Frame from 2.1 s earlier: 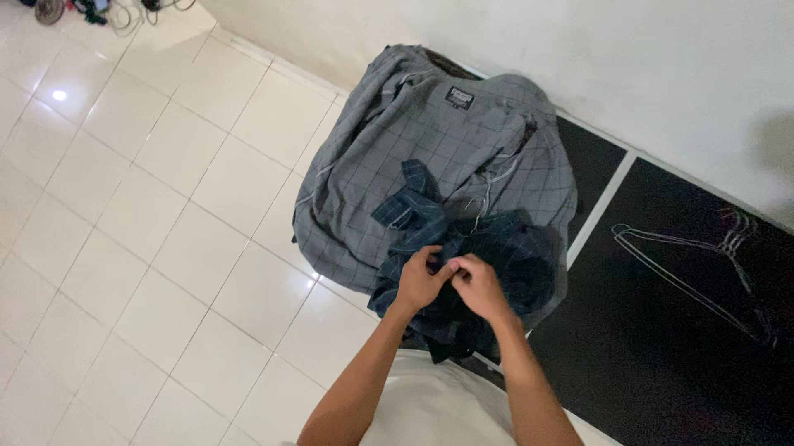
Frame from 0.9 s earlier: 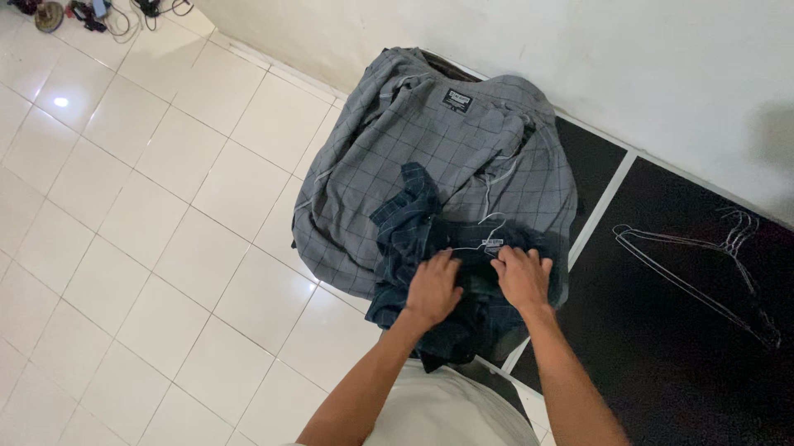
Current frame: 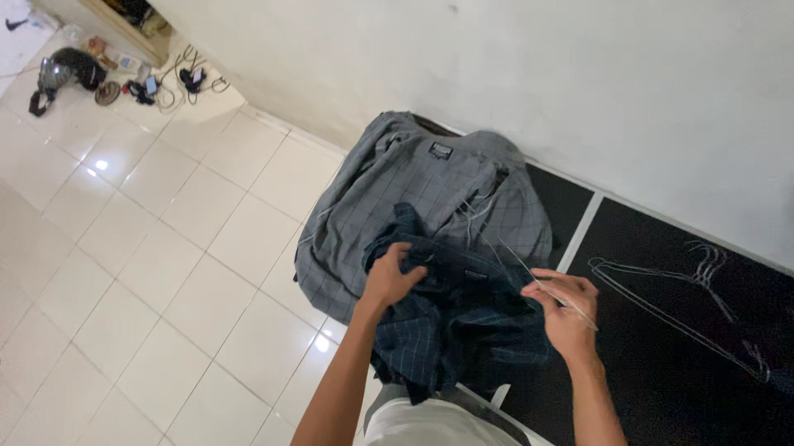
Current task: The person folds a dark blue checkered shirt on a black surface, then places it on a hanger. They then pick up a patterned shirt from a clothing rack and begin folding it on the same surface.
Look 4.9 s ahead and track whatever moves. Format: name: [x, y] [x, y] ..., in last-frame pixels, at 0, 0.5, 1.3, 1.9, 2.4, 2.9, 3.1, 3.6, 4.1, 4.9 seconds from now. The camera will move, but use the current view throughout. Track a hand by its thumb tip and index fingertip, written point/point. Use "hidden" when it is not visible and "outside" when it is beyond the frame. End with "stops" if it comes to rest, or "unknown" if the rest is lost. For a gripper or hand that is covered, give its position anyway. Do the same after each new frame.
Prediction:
dark blue checkered shirt: [454, 316] [419, 302] stops
wire hanger: [533, 279] [517, 304] outside [705, 410] [723, 326] [703, 314] [700, 311] [691, 311] [677, 317] [695, 320]
left hand: [425, 269]/[408, 243] [448, 289]/[373, 236] [499, 344]/[535, 338] [580, 367]/[612, 326] [629, 327]/[642, 284] [623, 314]/[637, 275] [621, 316]/[633, 274] [621, 313]/[634, 272] [600, 289]/[576, 257] [569, 306]/[568, 280]
right hand: [530, 286]/[527, 288] [567, 311]/[557, 298] [621, 440]/[599, 432] outside/[734, 406] [710, 375]/[742, 335] [694, 364]/[719, 328] [695, 359]/[723, 321] [690, 362]/[717, 325] [708, 358]/[712, 359] [621, 351]/[649, 336]

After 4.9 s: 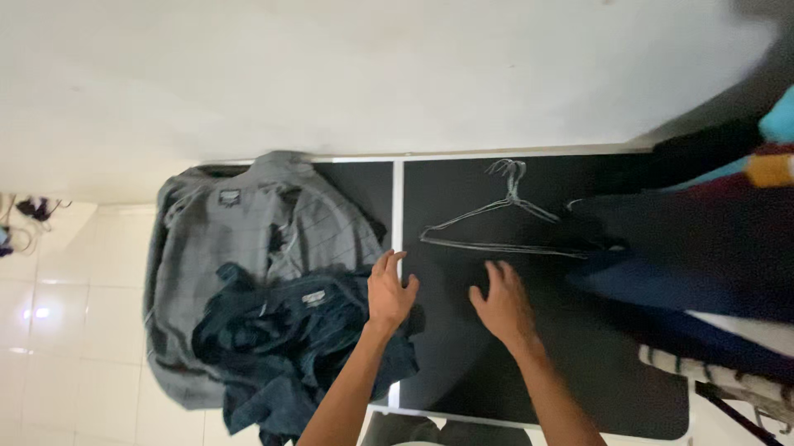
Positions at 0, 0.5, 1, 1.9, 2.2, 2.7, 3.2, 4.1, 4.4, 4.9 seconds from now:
dark blue checkered shirt: [298, 347] [328, 348] [301, 358] [242, 419] outside outside outside [201, 351] [227, 323] [208, 321]
left hand: [412, 276]/[401, 253] [286, 319]/[277, 302] [244, 347]/[234, 316] [189, 381]/[158, 349] [62, 422]/outside outside outside/[4, 441] [171, 251]/[157, 223] [225, 306]/[213, 254] [234, 302]/[219, 263]
right hand: [474, 290]/[494, 262] [376, 324]/[381, 306] [351, 328]/[361, 301] [371, 373]/[328, 322] [376, 407]/[303, 389] [420, 389]/[398, 356] [253, 443]/[268, 392] [332, 253]/[341, 209] [361, 244]/[366, 202] [312, 285]/[318, 255]

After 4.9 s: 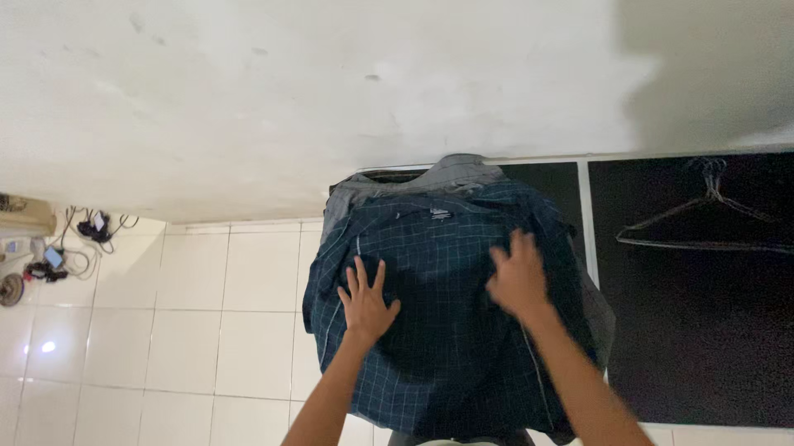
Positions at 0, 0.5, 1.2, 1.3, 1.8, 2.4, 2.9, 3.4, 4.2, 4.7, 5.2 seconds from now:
dark blue checkered shirt: [447, 310] [432, 335] stops
left hand: [398, 304]/[380, 262] [397, 341]/[391, 294] [439, 357]/[440, 338] [460, 355]/[459, 338] [612, 362]/[609, 359] outside outside unknown
right hand: [495, 281]/[497, 250] [460, 335]/[465, 291] [515, 386]/[534, 349] [532, 395]/[546, 358] [684, 416]/[696, 393] outside outside outside unknown

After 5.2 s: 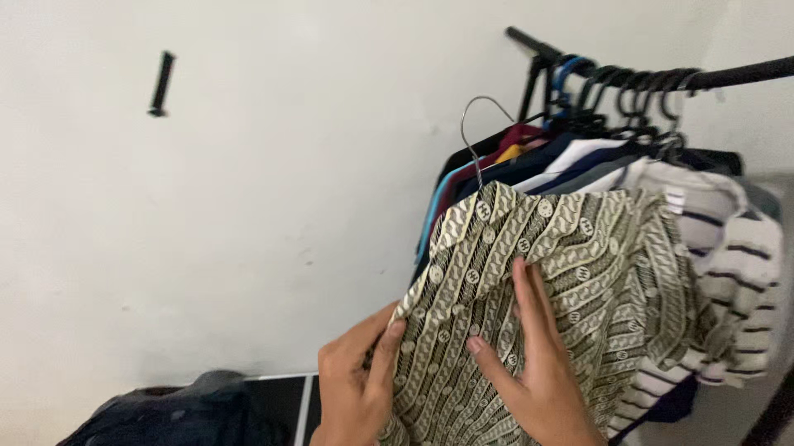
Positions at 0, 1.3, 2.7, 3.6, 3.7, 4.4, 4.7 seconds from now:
beige patterned shirt with hanger: [540, 322] outside outside outside outside outside outside
left hand: [396, 324]/[397, 304] outside outside outside outside outside outside
right hand: [474, 338]/[524, 258] outside [227, 441]/[242, 432] outside outside outside outside

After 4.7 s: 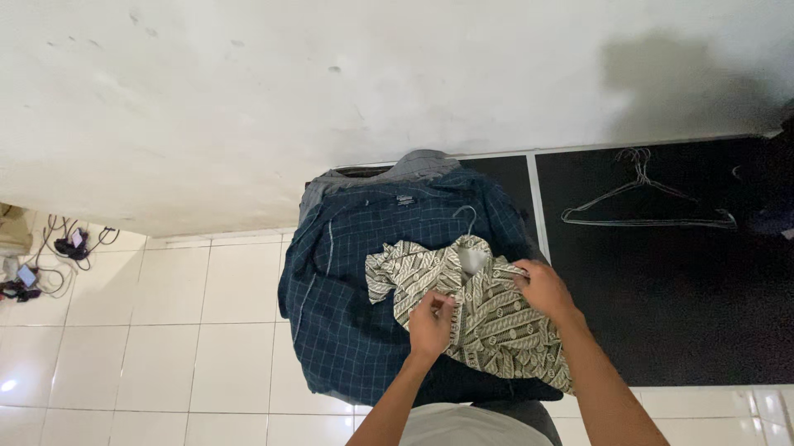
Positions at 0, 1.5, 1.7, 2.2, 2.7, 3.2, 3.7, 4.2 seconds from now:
left hand: [451, 300]/[445, 302] [459, 309]/[456, 302] [459, 311]/[457, 304] [459, 311]/[457, 305] [459, 310]/[459, 303] [463, 305]/[460, 300] [458, 305]/[457, 302] [459, 317]/[457, 316]
right hand: [512, 276]/[513, 265] [463, 308]/[468, 298] [465, 308]/[468, 299] [465, 307]/[468, 300] [468, 305]/[471, 292] [468, 300]/[473, 292] [470, 310]/[474, 296] [470, 313]/[474, 300]

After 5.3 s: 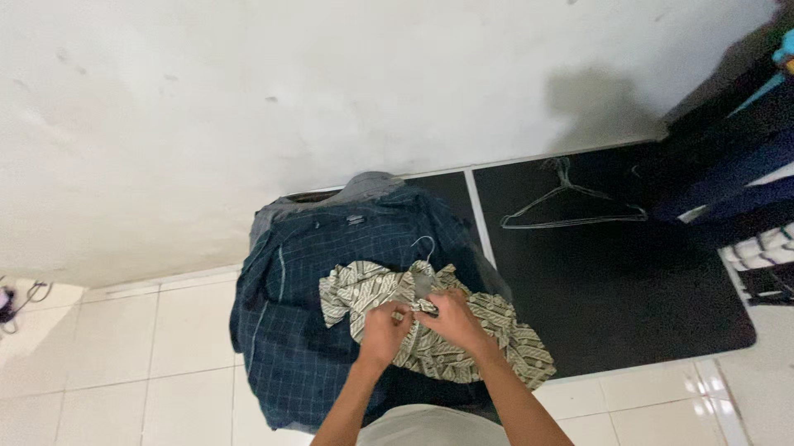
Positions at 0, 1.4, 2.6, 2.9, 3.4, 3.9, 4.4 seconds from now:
right hand: [416, 315]/[427, 305] [416, 321]/[418, 307] [414, 319]/[421, 309] [415, 321]/[421, 311] [426, 295]/[427, 293] [429, 285]/[441, 270] [413, 319]/[421, 314]

